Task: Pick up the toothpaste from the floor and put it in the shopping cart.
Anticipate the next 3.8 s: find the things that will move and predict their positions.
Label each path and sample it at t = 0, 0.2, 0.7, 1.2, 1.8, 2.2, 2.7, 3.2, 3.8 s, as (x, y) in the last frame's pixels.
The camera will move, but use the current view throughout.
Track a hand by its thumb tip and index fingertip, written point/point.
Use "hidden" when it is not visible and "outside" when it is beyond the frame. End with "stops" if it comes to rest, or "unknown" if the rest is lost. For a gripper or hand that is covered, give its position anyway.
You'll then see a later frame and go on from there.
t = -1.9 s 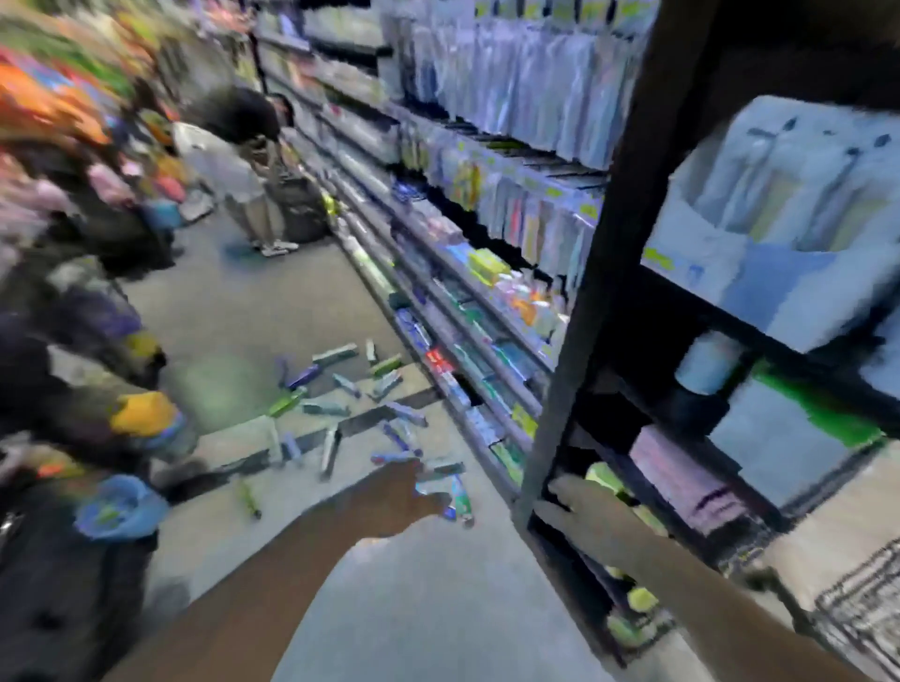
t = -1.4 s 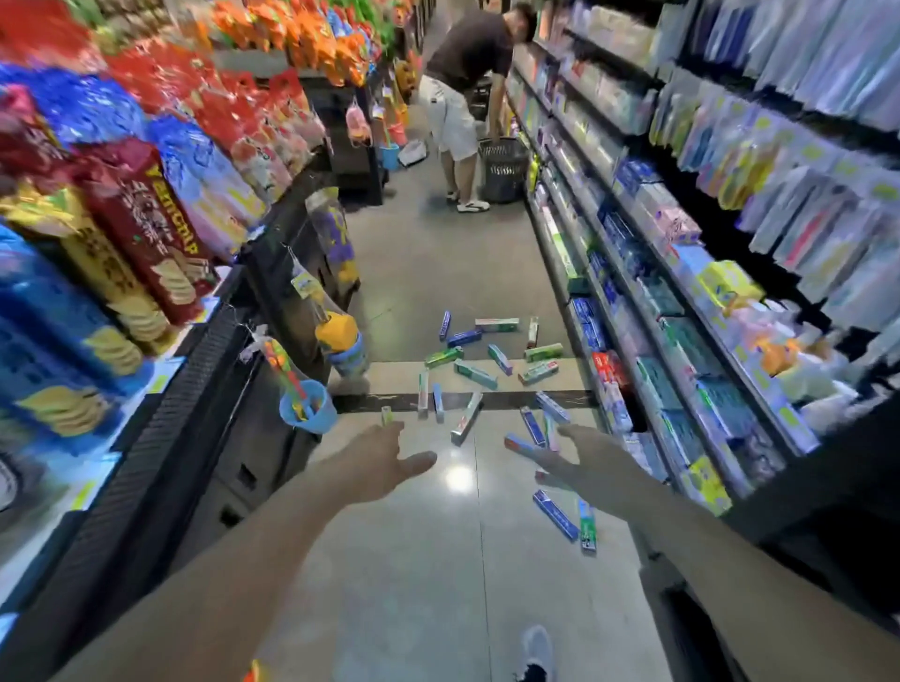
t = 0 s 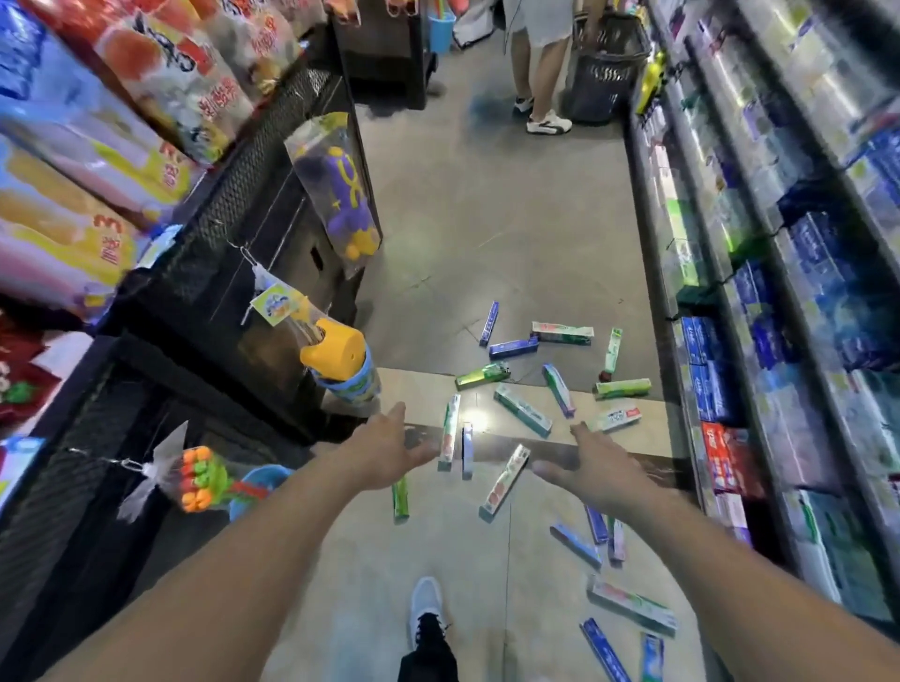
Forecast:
lime green toothpaste box: (401, 498) (401, 498) (401, 498) (401, 482) (444, 417) (561, 319) outside hidden hidden
green, white and pink Darlie toothpaste box: (505, 481) (505, 481) (505, 481) (505, 479) (568, 439) (695, 431) outside hidden hidden
left hand: (445, 443)/(399, 400) (433, 438)/(400, 400) (421, 483)/(400, 455) (405, 486)/(397, 453) (449, 423)/(443, 362) (562, 332)/(593, 240) outside unknown
right hand: (531, 462)/(572, 445) (506, 447)/(541, 429) (488, 480)/(519, 457) (495, 481)/(521, 456) (551, 445)/(599, 398) (661, 432)/(785, 382) outside unknown

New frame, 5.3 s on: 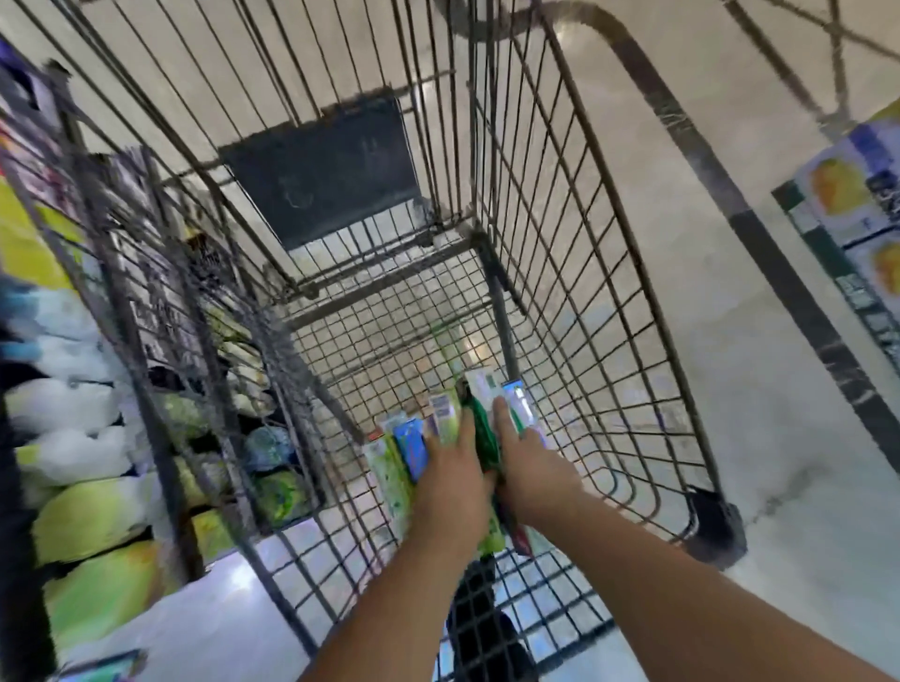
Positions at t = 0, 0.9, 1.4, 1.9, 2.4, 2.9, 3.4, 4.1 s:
left hand: (492, 469)/(465, 404) (141, 526)/(110, 403) unknown
right hand: (510, 471)/(506, 395) (219, 493)/(390, 298) unknown

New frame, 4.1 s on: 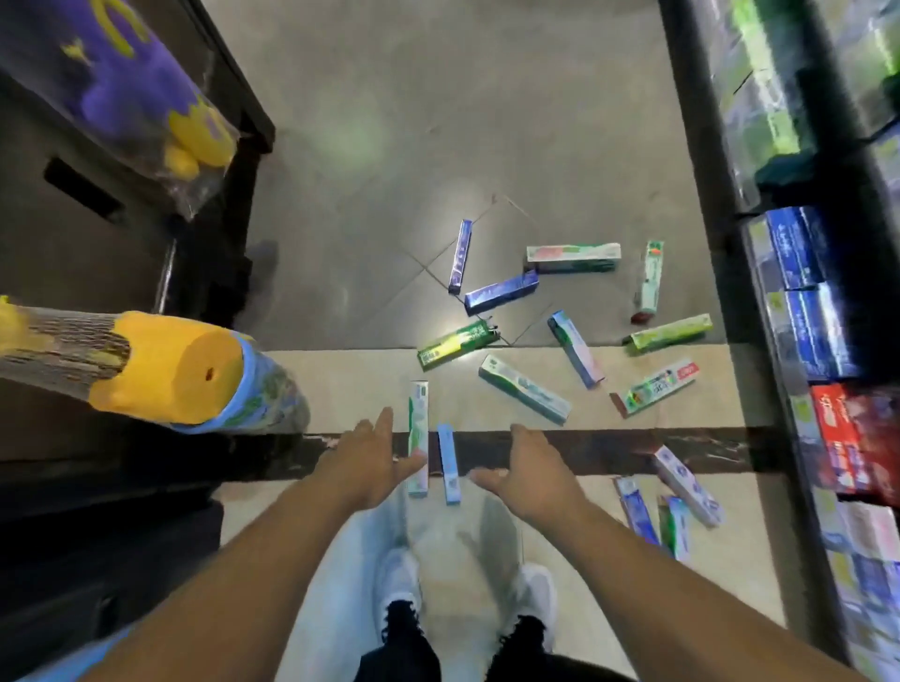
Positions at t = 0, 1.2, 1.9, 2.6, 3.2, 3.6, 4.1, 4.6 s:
long white toothpaste box with peach pictures: (419, 436) (428, 383) hidden hidden hidden hidden hidden hidden
light blue and orange toothpaste box: (449, 463) (555, 420) hidden hidden hidden hidden hidden hidden
left hand: (428, 450)/(383, 405) (451, 375)/(418, 345) unknown
right hand: (463, 471)/(508, 434) (546, 418)/(572, 412) unknown

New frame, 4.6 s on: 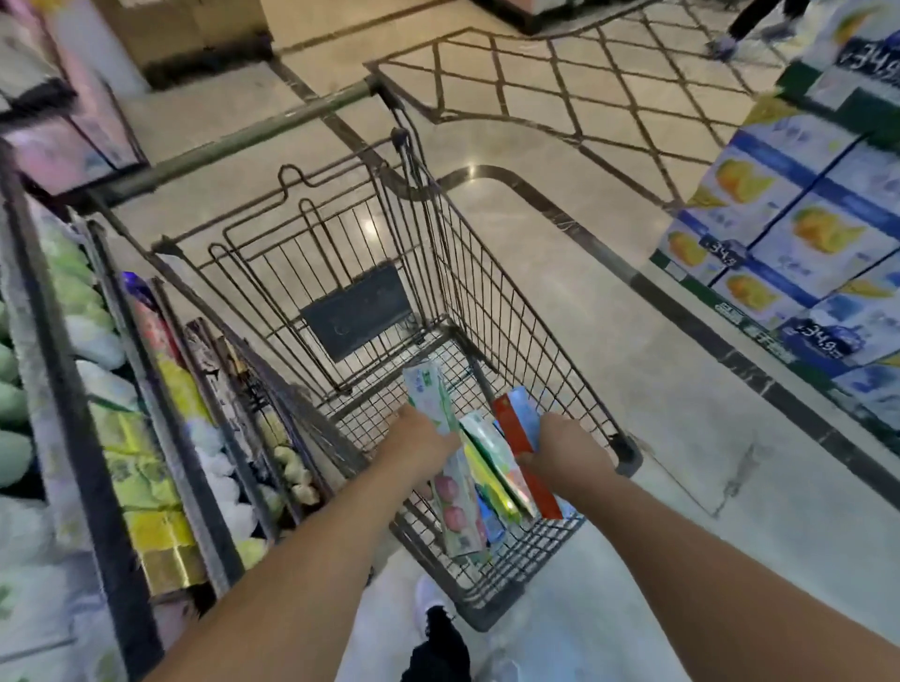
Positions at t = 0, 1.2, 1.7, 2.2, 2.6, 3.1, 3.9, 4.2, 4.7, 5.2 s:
long white toothpaste box with peach pictures: (444, 458) (384, 428) stops
light blue and orange toothpaste box: (532, 453) (403, 418) (408, 426) (408, 426) (408, 426) hidden hidden hidden hidden hidden
left hand: (458, 434)/(421, 427) (392, 415)/(356, 421) (401, 414)/(382, 427) (425, 371)/(371, 364) (391, 498)/(350, 506) outside unknown
right hand: (519, 449)/(540, 442) (407, 422)/(412, 419) (416, 408)/(429, 394) (432, 364)/(443, 325) (409, 465)/(409, 390) outside unknown

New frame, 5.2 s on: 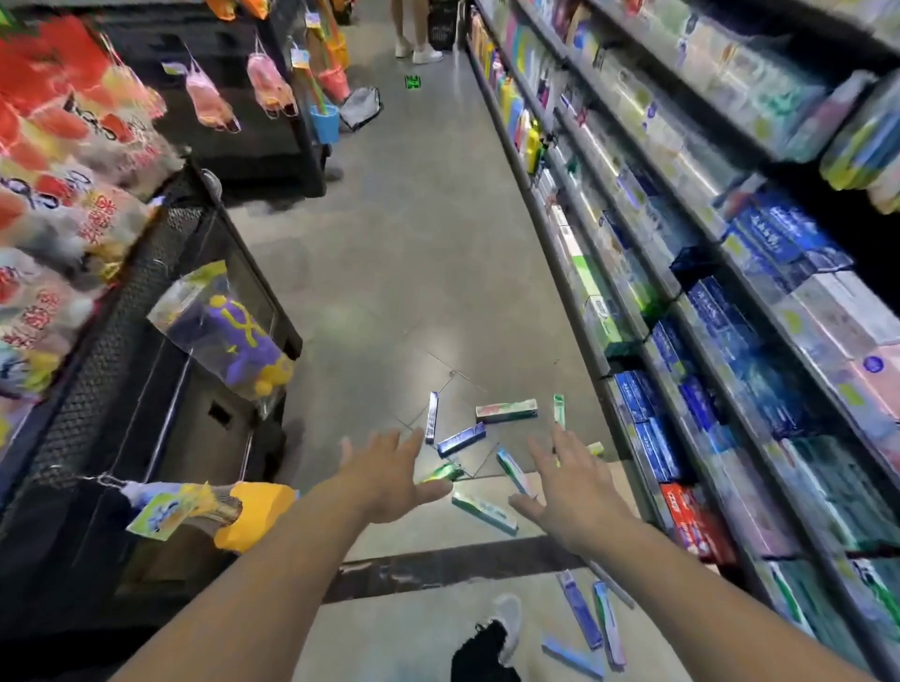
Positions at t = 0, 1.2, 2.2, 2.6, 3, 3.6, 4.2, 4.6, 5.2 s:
dark green Darlie toothpaste box: (443, 474) (452, 469) (559, 312) (740, 451) outside hidden hidden hidden hidden
pale blue and white Darlie toothpaste box: (485, 510) (485, 510) (641, 417) (848, 653) outside hidden hidden hidden hidden
left hand: (449, 478)/(420, 423) (439, 477)/(451, 453) (561, 326)/(589, 257) (751, 482)/(834, 390) outside unknown
right hand: (510, 487)/(533, 430) (481, 507)/(476, 485) (616, 408)/(658, 401) (781, 598)/(886, 635) outside unknown

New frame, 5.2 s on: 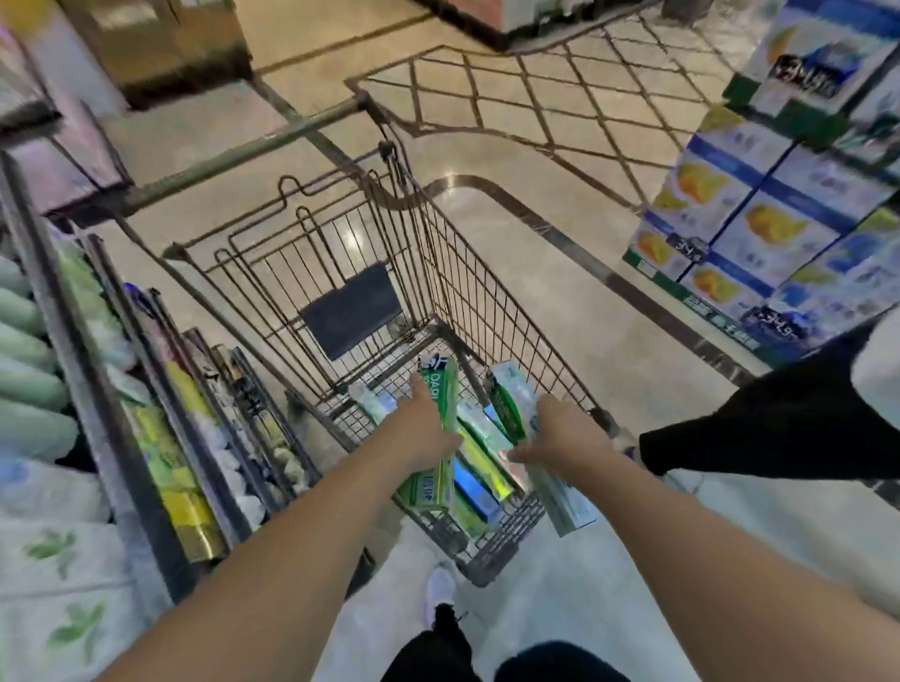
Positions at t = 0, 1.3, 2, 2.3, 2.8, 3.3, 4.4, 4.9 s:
dark green Darlie toothpaste box: (433, 430) (419, 400) (422, 405) (422, 405) hidden hidden hidden hidden
pale blue and white Darlie toothpaste box: (540, 446) (430, 378) (437, 343) hidden hidden hidden hidden hidden
left hand: (462, 434)/(412, 366) (428, 393)/(413, 385) (418, 393)/(365, 385) (403, 490)/(323, 464) outside unknown
right hand: (505, 454)/(538, 426) (432, 390)/(435, 378) (421, 361)/(419, 319) (398, 448)/(381, 372) unknown

